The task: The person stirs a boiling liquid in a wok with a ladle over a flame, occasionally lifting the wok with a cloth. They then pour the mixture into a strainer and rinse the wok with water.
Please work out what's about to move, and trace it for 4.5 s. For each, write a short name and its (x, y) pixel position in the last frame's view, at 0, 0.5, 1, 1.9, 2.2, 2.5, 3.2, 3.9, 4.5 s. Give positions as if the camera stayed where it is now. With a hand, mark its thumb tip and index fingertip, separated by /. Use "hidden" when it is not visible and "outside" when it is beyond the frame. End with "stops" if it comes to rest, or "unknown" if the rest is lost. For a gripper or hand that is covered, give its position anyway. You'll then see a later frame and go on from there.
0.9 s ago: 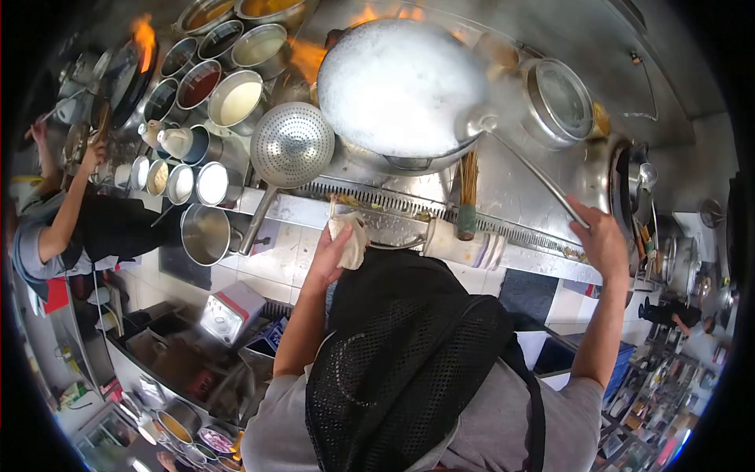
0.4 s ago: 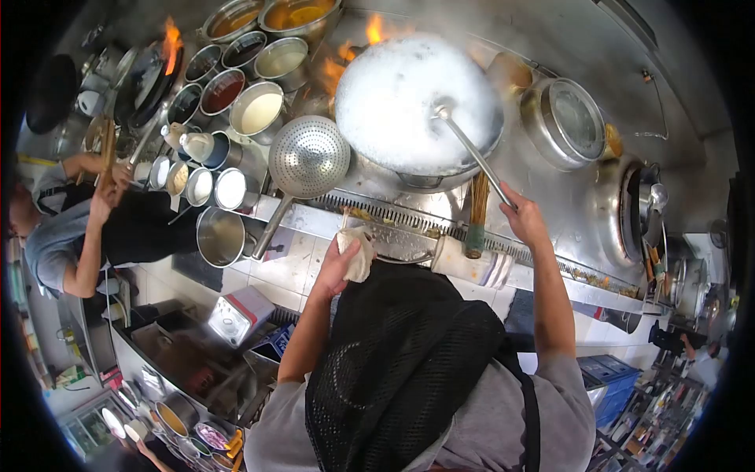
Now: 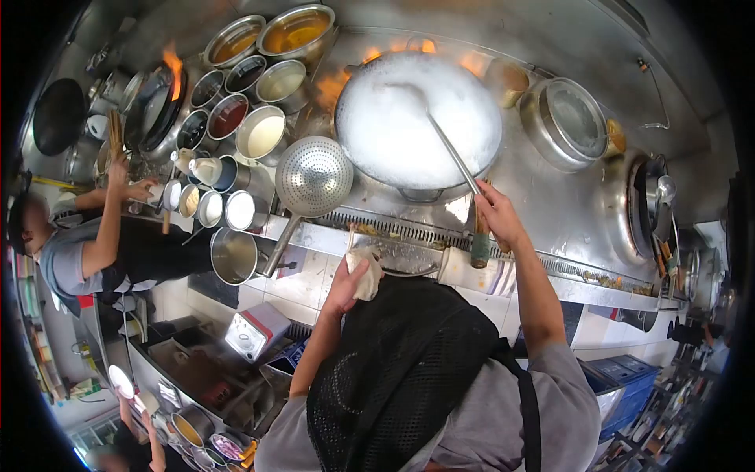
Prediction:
long steel ladle: (446, 144) (468, 164) (455, 188) (481, 176) (480, 164) (483, 151) (519, 140) (451, 107) (416, 89)
large black wok: (418, 122) (418, 122) (418, 122) (418, 122) (418, 122) (418, 122) (419, 123) (393, 161) (382, 165)
off-white cloth: (365, 271) (361, 270) (363, 268) (370, 270) (377, 253) (396, 220) (407, 207) (375, 251) (366, 259)
left hand: (366, 257)/(368, 248) (361, 256)/(363, 247) (365, 254)/(367, 246) (372, 255)/(377, 248) (366, 232)/(383, 232) (378, 196)/(399, 200) (409, 192)/(409, 181) (373, 235)/(380, 229) (363, 242)/(370, 238)
right hand: (478, 197)/(476, 181) (485, 189)/(479, 184) (485, 211)/(471, 214) (507, 222)/(493, 212) (501, 221)/(494, 207) (508, 233)/(513, 210) (521, 210)/(532, 189) (484, 146)/(485, 120) (465, 127)/(458, 98)

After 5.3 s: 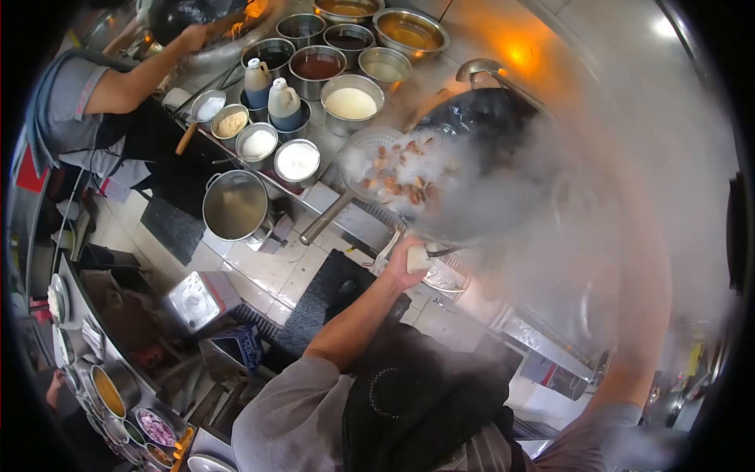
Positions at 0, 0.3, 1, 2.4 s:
long steel ladle: (525, 94) (522, 57) (609, 193) (543, 265)
large black wok: (478, 163) (474, 142) (530, 181) (517, 173)
off-white cloth: (416, 257) (417, 245) (462, 246) (468, 224)
left hand: (420, 238)/(425, 238) (418, 225)/(425, 221) (467, 232)/(468, 229) (471, 211)/(469, 209)
right hand: (569, 119)/(567, 107) (558, 78)/(548, 63) (604, 240)/(612, 228) (560, 303)/(548, 293)

